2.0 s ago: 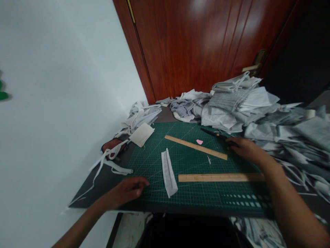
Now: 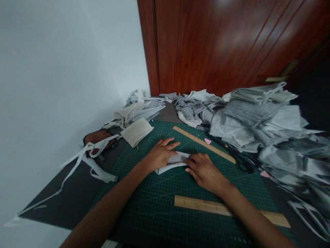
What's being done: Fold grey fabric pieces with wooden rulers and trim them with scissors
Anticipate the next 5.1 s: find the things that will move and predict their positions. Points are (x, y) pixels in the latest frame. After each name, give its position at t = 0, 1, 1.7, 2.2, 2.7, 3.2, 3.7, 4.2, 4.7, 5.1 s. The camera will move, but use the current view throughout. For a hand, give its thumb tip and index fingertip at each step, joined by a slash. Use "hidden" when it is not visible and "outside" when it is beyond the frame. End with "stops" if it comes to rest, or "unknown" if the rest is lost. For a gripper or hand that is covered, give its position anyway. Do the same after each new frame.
grey fabric piece: (175, 161) (184, 163) (184, 168) (185, 170) (181, 165) (181, 166) (181, 169) (182, 170) stops
wide wooden ruler: (228, 210) (228, 210) (228, 210) (228, 210) (230, 210) (231, 202) (234, 192) (225, 182) (216, 180) (211, 180)
left hand: (172, 157)/(178, 158) (181, 180)/(184, 154) (182, 165)/(185, 155) (186, 176)/(191, 171) (173, 177)/(183, 161) (172, 178)/(185, 163) (175, 184)/(187, 165) unknown
right hand: (186, 170)/(183, 165) (216, 158)/(217, 159) (192, 179)/(185, 173) (193, 180)/(184, 173) (185, 211)/(188, 199) (191, 195)/(192, 190) (195, 179)/(197, 182) (195, 176)/(193, 178) (191, 178)/(185, 179) (194, 176)/(189, 178)

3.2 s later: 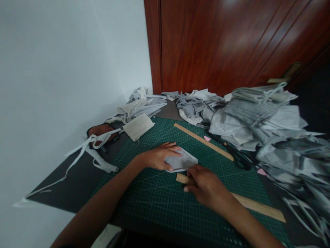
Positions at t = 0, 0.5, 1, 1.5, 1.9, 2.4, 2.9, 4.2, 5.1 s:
grey fabric piece: (179, 161) (179, 163) (180, 164) (181, 165) (182, 165) (181, 166) (181, 166) (188, 166) (188, 168)
wide wooden ruler: (227, 196) (230, 186) (221, 177) (213, 174) (208, 175) (204, 178) (208, 180) stops
right hand: (188, 188)/(189, 183) (193, 173)/(195, 175) (192, 170)/(190, 172) (188, 172)/(182, 172) (191, 171)/(187, 172) (188, 176)/(185, 178) (191, 175)/(191, 179) (203, 174)/(196, 174) (205, 180)/(198, 180)

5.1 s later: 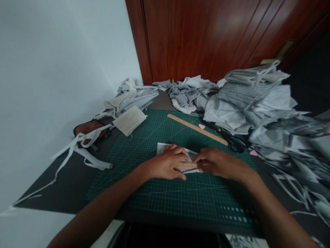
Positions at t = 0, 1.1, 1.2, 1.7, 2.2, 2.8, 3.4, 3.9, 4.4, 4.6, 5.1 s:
grey fabric piece: (183, 157) (176, 158) (176, 159) (176, 159) (175, 160) (181, 158) (180, 155) (178, 160) (177, 159) (176, 159) (173, 161)
wide wooden ruler: (205, 166) (204, 172) (204, 173) (204, 176) (203, 176) (209, 177) (208, 175) (205, 178) stops
left hand: (185, 178)/(188, 165) (176, 165)/(181, 164) (174, 165)/(180, 161) (173, 164)/(180, 161) (174, 147)/(177, 149) (176, 169)/(179, 170) (178, 170)/(181, 173) (176, 174)/(182, 176) (172, 171)/(180, 175) (171, 170)/(175, 172) (160, 171)/(164, 171)
right hand: (200, 166)/(193, 167) (186, 170)/(182, 171) (186, 171)/(183, 173) (184, 174)/(181, 175) (185, 172)/(184, 177) (191, 169)/(185, 174) (193, 162)/(189, 168) (191, 165)/(186, 172) (188, 164)/(185, 169) (188, 165)/(184, 169) (184, 174)/(184, 175)

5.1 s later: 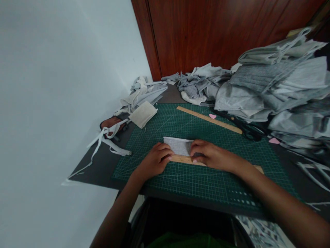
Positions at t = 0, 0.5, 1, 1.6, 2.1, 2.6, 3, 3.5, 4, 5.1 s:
left hand: (171, 157)/(175, 157) (169, 155)/(172, 156) (170, 157)/(175, 155) (170, 157)/(174, 157) (215, 209)/(195, 157) (218, 216)/(195, 158) stops

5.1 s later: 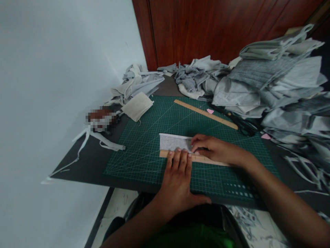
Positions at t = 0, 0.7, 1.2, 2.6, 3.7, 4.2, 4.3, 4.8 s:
right hand: (195, 153)/(192, 156) (199, 147)/(195, 150) (199, 148)/(195, 150) (203, 147)/(199, 150) (206, 156)/(203, 155) (206, 158)/(201, 155) stops

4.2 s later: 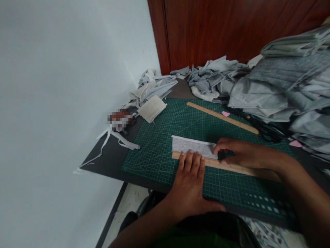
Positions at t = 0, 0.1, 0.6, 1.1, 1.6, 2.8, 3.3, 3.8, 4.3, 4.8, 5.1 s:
right hand: (221, 162)/(216, 159) (222, 163)/(216, 159) (222, 164)/(216, 159) (220, 166)/(216, 160) (222, 166)/(217, 159) (229, 124)/(228, 120) (232, 122)/(232, 123) (232, 126)/(229, 124) (210, 143)/(210, 143) (212, 141)/(211, 143) (211, 140)/(211, 143)

